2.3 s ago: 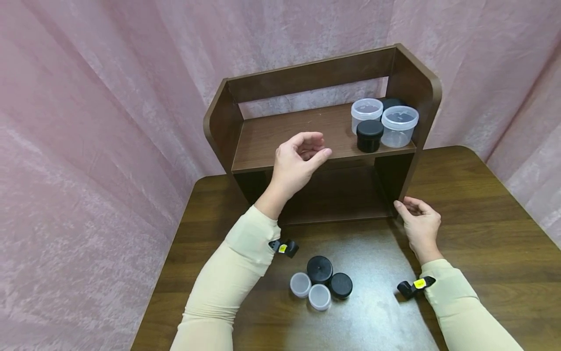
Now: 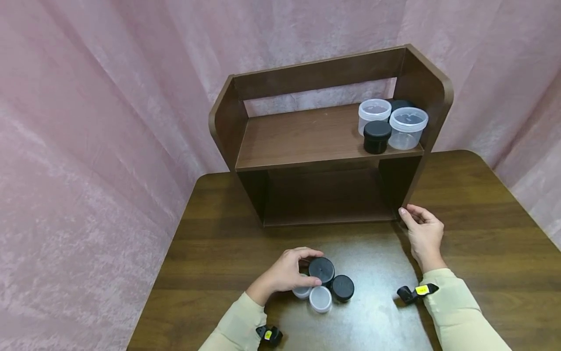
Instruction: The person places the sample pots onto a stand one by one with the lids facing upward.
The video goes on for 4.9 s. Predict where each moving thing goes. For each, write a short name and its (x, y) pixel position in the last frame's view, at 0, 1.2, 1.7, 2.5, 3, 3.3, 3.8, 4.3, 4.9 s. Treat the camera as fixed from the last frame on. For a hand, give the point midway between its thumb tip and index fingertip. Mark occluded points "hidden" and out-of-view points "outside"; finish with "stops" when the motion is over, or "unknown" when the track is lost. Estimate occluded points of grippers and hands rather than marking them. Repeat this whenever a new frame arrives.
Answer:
large black sample pot: (322, 271) (321, 270) (322, 271) (320, 261) (318, 253) (319, 249) (324, 240) (328, 229) (332, 193)
left hand: (320, 268) (320, 268) (320, 268) (317, 259) (316, 251) (317, 247) (321, 239) (324, 228) (327, 190)

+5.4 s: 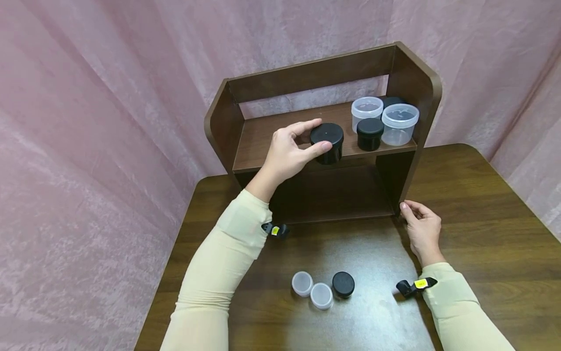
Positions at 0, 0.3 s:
large black sample pot: (327, 142) (330, 128)
left hand: (323, 134) (327, 116)

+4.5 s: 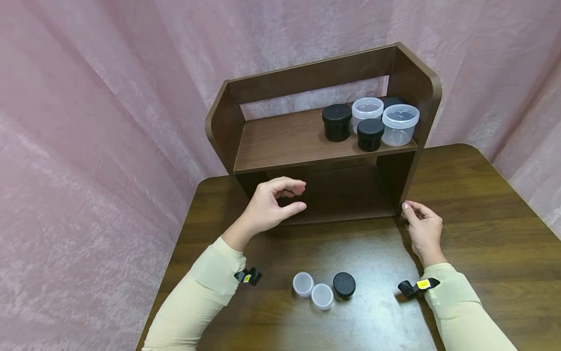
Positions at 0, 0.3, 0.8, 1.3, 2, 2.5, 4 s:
small clear sample pot: (303, 284) (303, 284) (303, 284) (304, 284) (303, 285) (301, 276) (318, 194)
left hand: (302, 197) (303, 239) (303, 273) (303, 283) (302, 284) (300, 276) (317, 192)

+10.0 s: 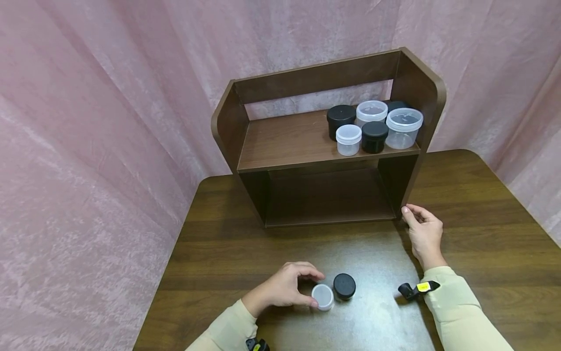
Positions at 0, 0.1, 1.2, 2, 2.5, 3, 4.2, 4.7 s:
small clear sample pot: (323, 297) (323, 297) (319, 286) (306, 209) (306, 155) (313, 135) (317, 131) (317, 132)
left hand: (319, 291) (319, 291) (317, 283) (302, 208) (300, 152) (308, 131) stops

